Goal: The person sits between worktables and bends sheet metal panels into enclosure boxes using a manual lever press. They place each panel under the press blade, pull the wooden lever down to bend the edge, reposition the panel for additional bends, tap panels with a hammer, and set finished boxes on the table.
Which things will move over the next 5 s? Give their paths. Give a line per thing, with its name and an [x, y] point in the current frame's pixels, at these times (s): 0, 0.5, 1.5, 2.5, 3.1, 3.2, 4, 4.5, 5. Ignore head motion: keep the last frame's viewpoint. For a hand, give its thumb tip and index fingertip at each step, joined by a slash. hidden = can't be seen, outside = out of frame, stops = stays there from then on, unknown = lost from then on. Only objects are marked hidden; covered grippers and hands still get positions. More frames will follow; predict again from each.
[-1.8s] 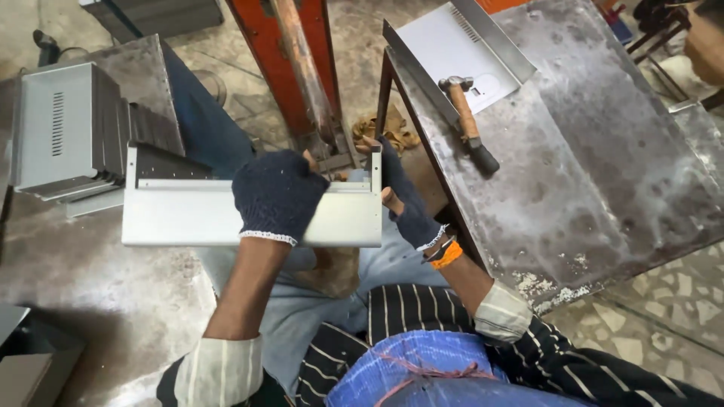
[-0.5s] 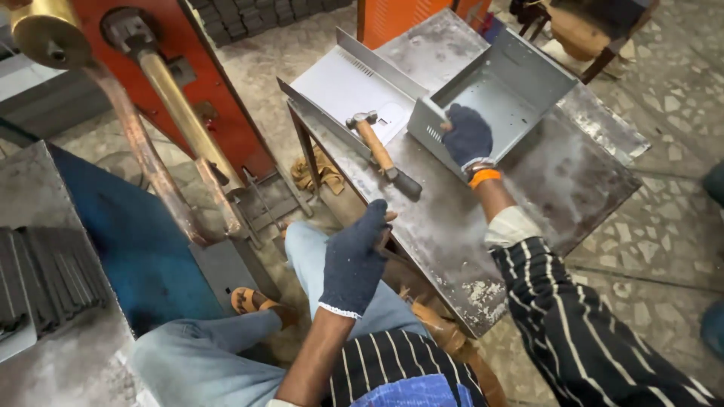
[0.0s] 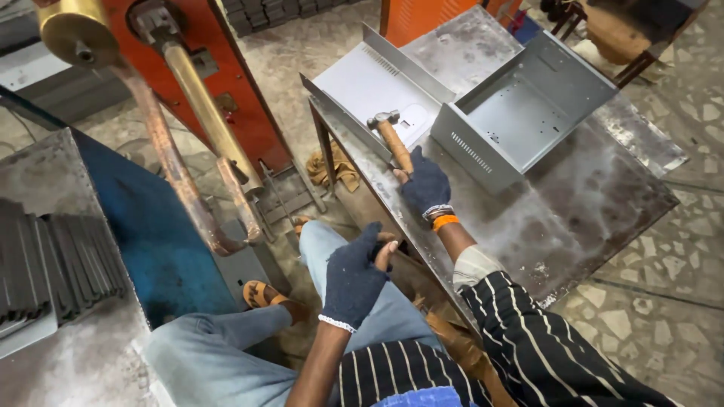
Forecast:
long flat file with black handle: [373, 149] [373, 149] [251, 227] [256, 240] [259, 257] [279, 296] [272, 222] [259, 210] [258, 250]
left hand: [393, 243]/[389, 234] [385, 247]/[382, 239] [156, 175]/[178, 158] [162, 162]/[185, 149] [168, 180]/[196, 166] [186, 223]/[213, 205] [178, 248]/[179, 242] [174, 260]/[170, 245] [158, 173]/[176, 156]
right hand: [393, 173]/[413, 151] [409, 169]/[425, 162] [298, 325]/[297, 272] [238, 277]/[247, 307] [253, 306]/[250, 321] [280, 340]/[268, 350] [352, 229]/[312, 212] [317, 175]/[282, 174] [269, 317]/[265, 285]

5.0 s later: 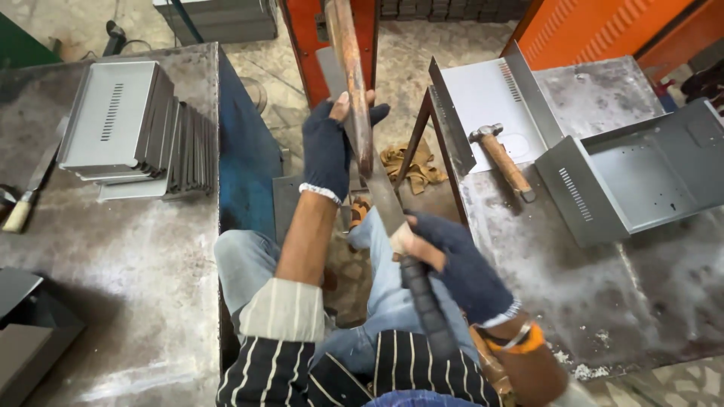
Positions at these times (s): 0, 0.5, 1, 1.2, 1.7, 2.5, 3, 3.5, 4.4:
long flat file with black handle: [384, 198] [379, 227] [391, 249] [388, 200] [497, 194] [460, 159] stops
grey sheet metal enclosure body with holes: hidden hidden hidden hidden hidden hidden outside outside [19, 406]
stack of bent grey sheet metal panels: [34, 328] [34, 328] [34, 328] [34, 328] [34, 328] [34, 328] [34, 328] outside outside
left hand: [339, 99]/[354, 91] [345, 118]/[362, 105] [361, 138]/[385, 129] [354, 86]/[375, 78] [347, 187]/[343, 168] [302, 197]/[301, 192] [181, 201]/[176, 194] outside [145, 337]/[38, 340]
right hand: [397, 252]/[391, 227] [397, 259]/[381, 280] [408, 280]/[387, 286] [401, 222]/[389, 246] [490, 223]/[489, 227] [451, 204]/[457, 185] [281, 274]/[276, 260] [220, 324]/[212, 312] [185, 333]/[159, 311]

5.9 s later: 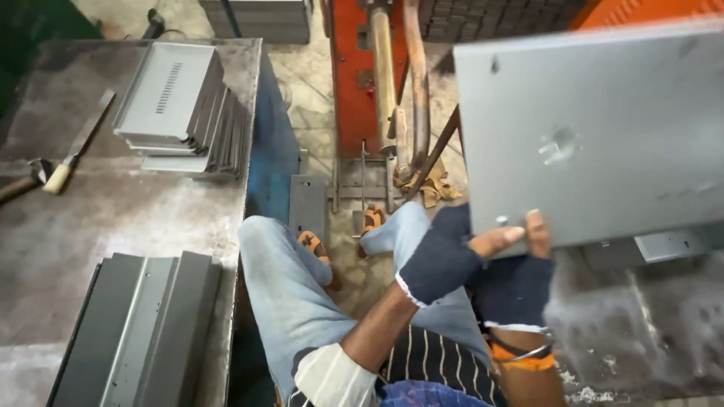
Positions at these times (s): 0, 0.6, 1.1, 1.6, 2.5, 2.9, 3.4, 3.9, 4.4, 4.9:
grey sheet metal enclosure body with holes: [588, 141] [468, 138] [465, 139] [467, 137] [464, 142] [464, 133] [484, 94] [476, 87] stops
grey vented end panel: [167, 89] [167, 89] [222, 69] [297, 186] [363, 198] [355, 183] [361, 145] [364, 131] stops
left hand: [514, 233]/[512, 228] [304, 151]/[305, 151] [240, 91]/[232, 78] [300, 197]/[338, 196] [350, 192]/[374, 196] [364, 197]/[361, 180] [406, 209]/[359, 145] [408, 197]/[362, 131] [411, 187]/[364, 122] [402, 197]/[365, 124]
right hand: [532, 223]/[513, 209] [432, 239]/[437, 213] [443, 223]/[438, 214] [429, 244]/[436, 215] [430, 230]/[435, 209] [448, 203]/[442, 195] [441, 163]/[428, 160] [429, 178]/[432, 156] [438, 164]/[432, 153] [425, 188]/[434, 163]

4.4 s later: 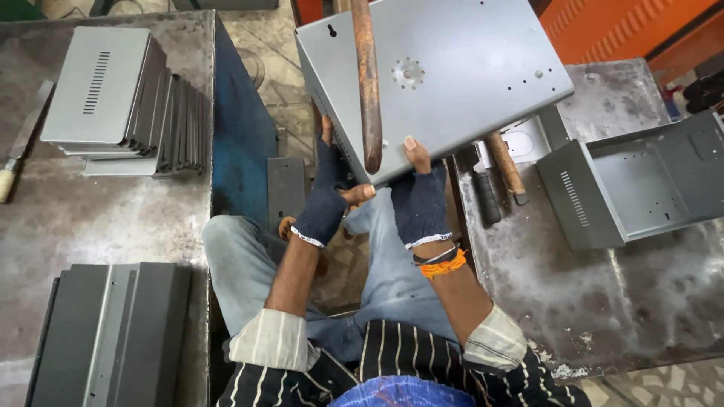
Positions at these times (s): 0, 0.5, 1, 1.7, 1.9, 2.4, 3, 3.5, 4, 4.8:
grey sheet metal enclosure body with holes: [432, 74] [437, 76] [424, 105] [417, 96] [422, 98] [432, 92] [434, 92] [420, 93] [408, 89] [350, 87]
grey vented end panel: [331, 119] [327, 121] [338, 188] [401, 199] [407, 195] [407, 192] [416, 194] [422, 196] [404, 198] [342, 194]
left hand: [377, 192]/[322, 119] [370, 201]/[323, 121] [345, 199]/[320, 152] [324, 169]/[336, 146] [330, 166]/[335, 138] [330, 161]/[345, 143] [337, 170]/[347, 150] [356, 192]/[331, 161] [330, 191]/[306, 156] [271, 184]/[267, 169]
right hand: [410, 157]/[403, 144] [397, 186]/[403, 160] [426, 190]/[423, 178] [491, 139]/[476, 139] [498, 144]/[482, 140] [502, 146]/[480, 138] [507, 131]/[485, 123] [501, 114]/[470, 106] [481, 127]/[465, 130] [429, 125]/[415, 122]

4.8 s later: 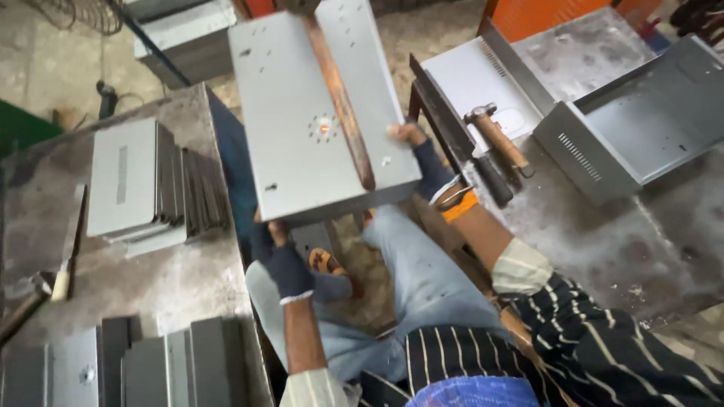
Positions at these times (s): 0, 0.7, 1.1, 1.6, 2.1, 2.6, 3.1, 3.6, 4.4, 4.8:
grey sheet metal enclosure body with holes: [324, 113] [351, 111] [375, 163] [399, 168] [434, 115] [443, 117] [449, 120] [435, 109] [450, 136] [465, 174]
grey vented end panel: [339, 208] [365, 204] [362, 226] [343, 185] [352, 178] [356, 182] [366, 191] [350, 174] [359, 204] [357, 234]
left hand: [277, 218]/[271, 207] [312, 217]/[287, 200] [338, 200]/[309, 204] [344, 152]/[321, 138] [364, 181]/[334, 139] [366, 185]/[339, 148] [368, 191]/[334, 156] [355, 167]/[326, 135] [315, 202]/[339, 161] [367, 244]/[346, 189]
right hand: [404, 125]/[392, 126] [424, 135]/[412, 133] [421, 168]/[419, 157] [372, 122]/[380, 129] [375, 113]/[406, 124] [381, 119]/[410, 128] [398, 137]/[417, 135] [371, 106]/[394, 112] [382, 142]/[408, 149] [391, 178]/[417, 189]

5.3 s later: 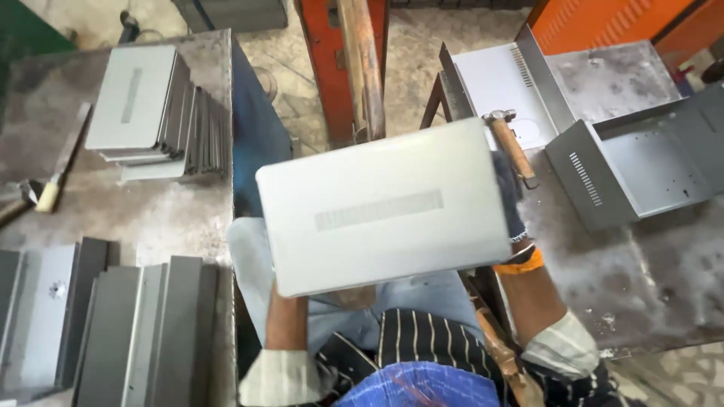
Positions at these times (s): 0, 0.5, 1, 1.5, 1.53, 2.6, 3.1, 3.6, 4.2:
grey sheet metal enclosure body with holes: [385, 209] [372, 195] [271, 103] [263, 112] [264, 112] [261, 116] [265, 102] [285, 84] [282, 107]
grey vented end panel: [382, 209] [424, 207] [386, 140] [381, 142] [381, 143] [381, 139] [385, 123] [393, 111] [391, 137]
left hand: [287, 197]/[311, 184] [350, 149]/[345, 172] [342, 89]/[322, 103] [331, 90]/[314, 107] [330, 90]/[314, 107] [328, 97]/[313, 106] [333, 80]/[318, 85] [349, 78]/[338, 74] [347, 99]/[339, 95]
right hand: [446, 159]/[450, 187] [505, 146]/[482, 147] [380, 154]/[390, 95] [374, 151]/[386, 100] [374, 151]/[386, 101] [371, 151]/[388, 93] [386, 113]/[386, 81] [395, 102]/[396, 75] [392, 131]/[394, 105]

